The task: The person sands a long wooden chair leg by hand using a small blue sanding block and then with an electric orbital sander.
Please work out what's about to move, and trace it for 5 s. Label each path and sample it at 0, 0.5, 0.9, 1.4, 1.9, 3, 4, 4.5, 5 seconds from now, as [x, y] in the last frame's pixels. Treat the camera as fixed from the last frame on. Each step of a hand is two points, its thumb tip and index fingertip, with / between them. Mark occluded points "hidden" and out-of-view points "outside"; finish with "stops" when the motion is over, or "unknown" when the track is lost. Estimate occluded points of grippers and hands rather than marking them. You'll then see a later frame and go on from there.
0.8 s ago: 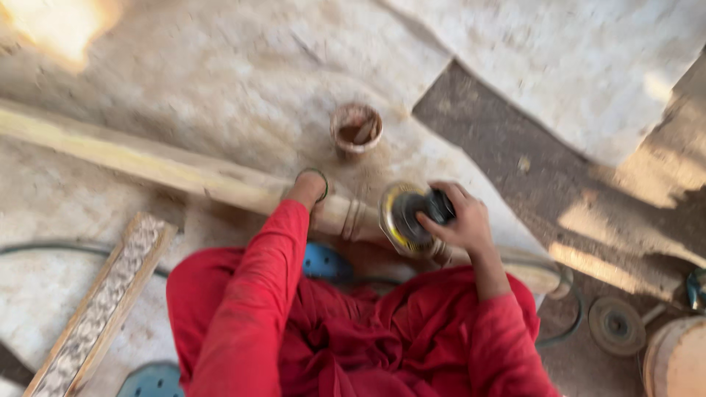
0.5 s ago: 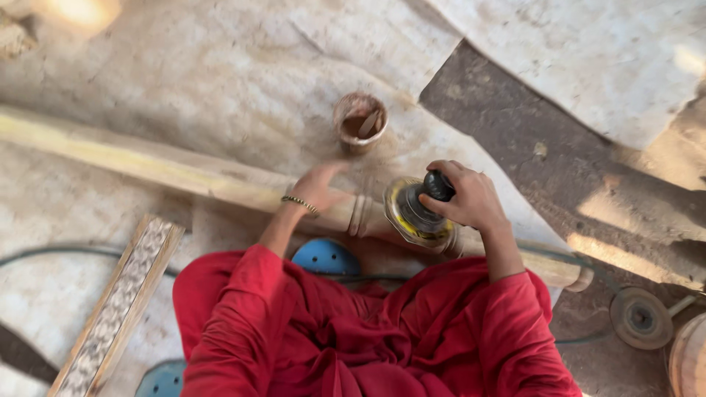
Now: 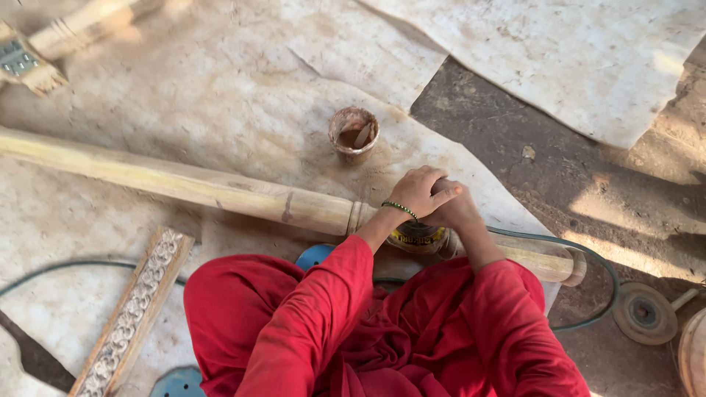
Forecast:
black and yellow orbital sander: [421, 222] [433, 224] [423, 226] [419, 228] [439, 229] [425, 210] [434, 221] [412, 233] [421, 183]
long turned wooden chair leg: [289, 206] [289, 206] [289, 206] [289, 206] [289, 206] [289, 206] [289, 206] [289, 206] [297, 188]
left hand: [456, 190]/[445, 175] [438, 176]/[447, 180] [423, 175]/[431, 177] [423, 177]/[426, 180] [441, 176]/[442, 178] [425, 160]/[434, 161] [449, 168]/[452, 168] [337, 218]/[330, 186] [353, 185]/[360, 178]
right hand: [416, 214]/[423, 192] [425, 214]/[432, 200] [414, 216]/[422, 200] [413, 220]/[419, 203] [431, 218]/[435, 203] [411, 197]/[424, 185] [430, 215]/[440, 194] [407, 248]/[410, 211] [410, 181]/[421, 156]

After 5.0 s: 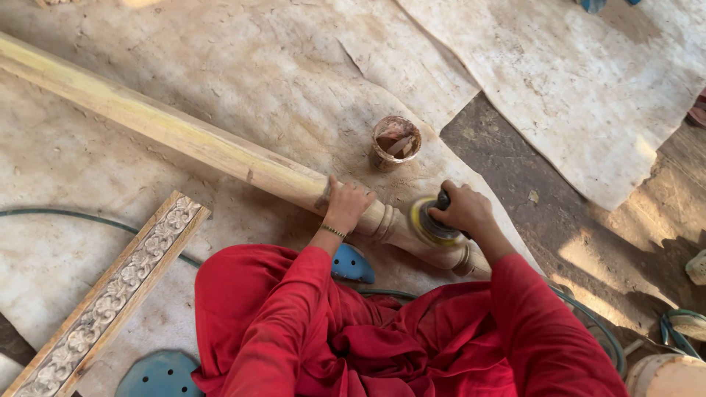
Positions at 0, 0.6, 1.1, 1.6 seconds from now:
black and yellow orbital sander: [437, 218] [434, 220] [433, 227] [461, 222]
left hand: [361, 200]/[369, 195] [349, 225]/[368, 196] [351, 223]/[374, 188] [351, 218]/[371, 184]
right hand: [429, 214]/[442, 193] [425, 225]/[435, 205] [426, 230]/[435, 207] [451, 224]/[455, 198]

